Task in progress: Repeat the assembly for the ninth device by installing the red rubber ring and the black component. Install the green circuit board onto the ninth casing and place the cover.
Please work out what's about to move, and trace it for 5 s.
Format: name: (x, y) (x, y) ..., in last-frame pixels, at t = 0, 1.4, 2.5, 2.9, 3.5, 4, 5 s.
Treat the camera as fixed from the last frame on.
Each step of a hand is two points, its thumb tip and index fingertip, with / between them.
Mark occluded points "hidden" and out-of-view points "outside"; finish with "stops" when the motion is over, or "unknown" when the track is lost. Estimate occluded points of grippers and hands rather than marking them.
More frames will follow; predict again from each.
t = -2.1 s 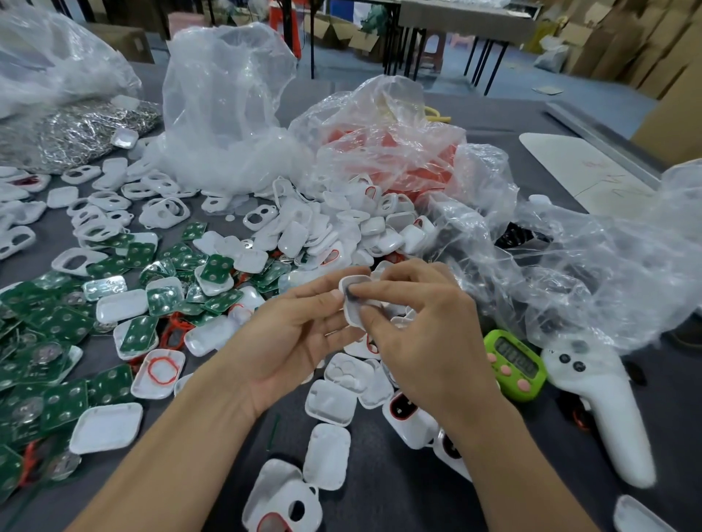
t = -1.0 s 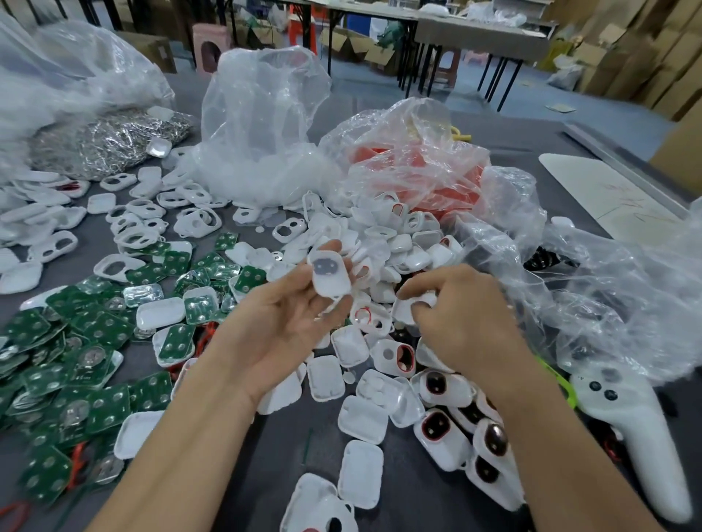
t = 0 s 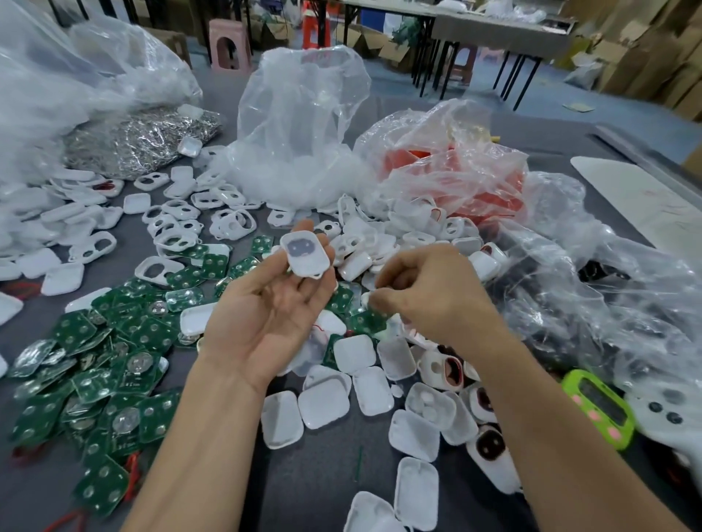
white plastic casing with dark window: (305, 253) (350, 276) (427, 345) (412, 315) (419, 316) (429, 348) (429, 352)
green circuit board with coin battery: hidden hidden (449, 332) (442, 336) (457, 343) (447, 333) (438, 349)
left hand: (293, 253)/(318, 230) (340, 271)/(363, 251) (426, 333)/(446, 316) (407, 309)/(423, 288) (411, 309)/(431, 285) (424, 333)/(448, 319) (422, 339)/(447, 328)
right hand: (370, 303)/(377, 294) (419, 390)/(418, 386) (454, 332)/(465, 323) (449, 329)/(443, 315) (470, 336)/(449, 321) (453, 329)/(469, 328) (441, 334)/(450, 336)

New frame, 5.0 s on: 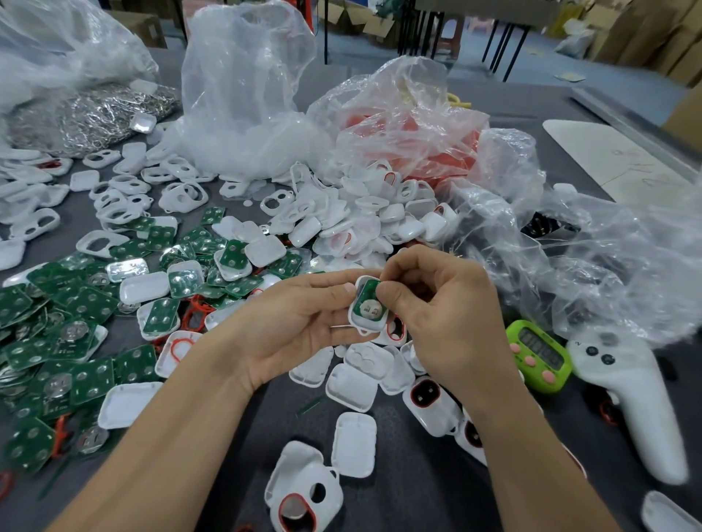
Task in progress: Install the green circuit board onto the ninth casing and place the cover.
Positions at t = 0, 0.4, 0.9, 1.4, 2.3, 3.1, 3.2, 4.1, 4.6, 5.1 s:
white plastic casing with dark window: (366, 307) (366, 307) (366, 304) (362, 302) (359, 299) (360, 290) (351, 279) (353, 270) (362, 274) (358, 278)
green circuit board with coin battery: (370, 302) (369, 301) (369, 299) (365, 295) (361, 292) (361, 286) (352, 276) (353, 267) hidden hidden
white plastic back cover: hidden hidden hidden hidden hidden hidden hidden (391, 249) (364, 270) (362, 275)
left hand: (356, 293)/(386, 284) (357, 293)/(384, 281) (355, 289)/(385, 280) (355, 287)/(386, 276) (355, 286)/(382, 275) (349, 277)/(377, 265) (340, 270)/(366, 254) (342, 263)/(363, 238) (357, 284)/(376, 249) (358, 297)/(372, 253)
right hand: (375, 288)/(379, 287) (374, 287)/(378, 287) (379, 281)/(383, 276) (360, 306)/(367, 278) (362, 307)/(364, 287) (385, 275)/(391, 253) (425, 246)/(418, 230) (387, 266)/(395, 234) (359, 288)/(373, 263) (359, 297)/(375, 268)

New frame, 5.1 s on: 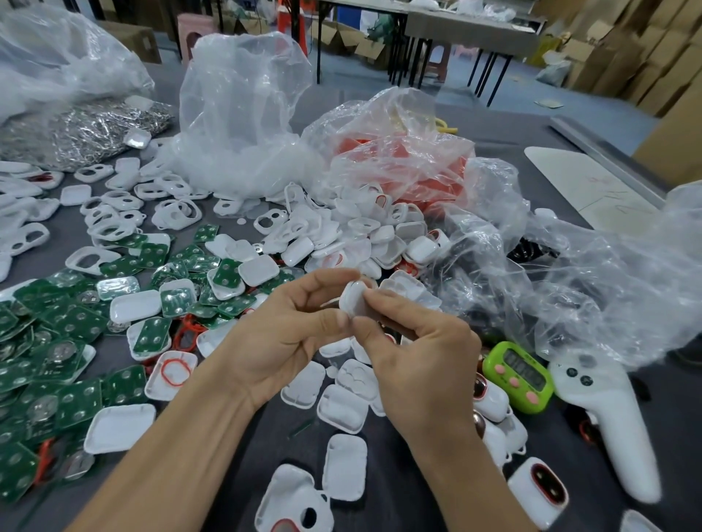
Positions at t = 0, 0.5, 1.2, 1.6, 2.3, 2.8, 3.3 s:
white plastic casing with dark window: (351, 301) (361, 296) (372, 317) (369, 325) (380, 326) (368, 321) (378, 304)
white plastic back cover: (354, 298) (362, 293) (373, 316) (369, 324) (378, 321) (371, 319) hidden
left hand: (350, 320)/(364, 277) (373, 303)/(375, 276) (373, 302)/(376, 289) (365, 302)/(371, 289) (388, 321)/(340, 356) (359, 284)/(326, 341) (379, 306)/(386, 288)
right hand: (352, 319)/(367, 291) (364, 315)/(374, 288) (375, 312)/(381, 307) (372, 311)/(376, 306) (387, 313)/(365, 316) (362, 335)/(357, 305) (379, 311)/(371, 301)

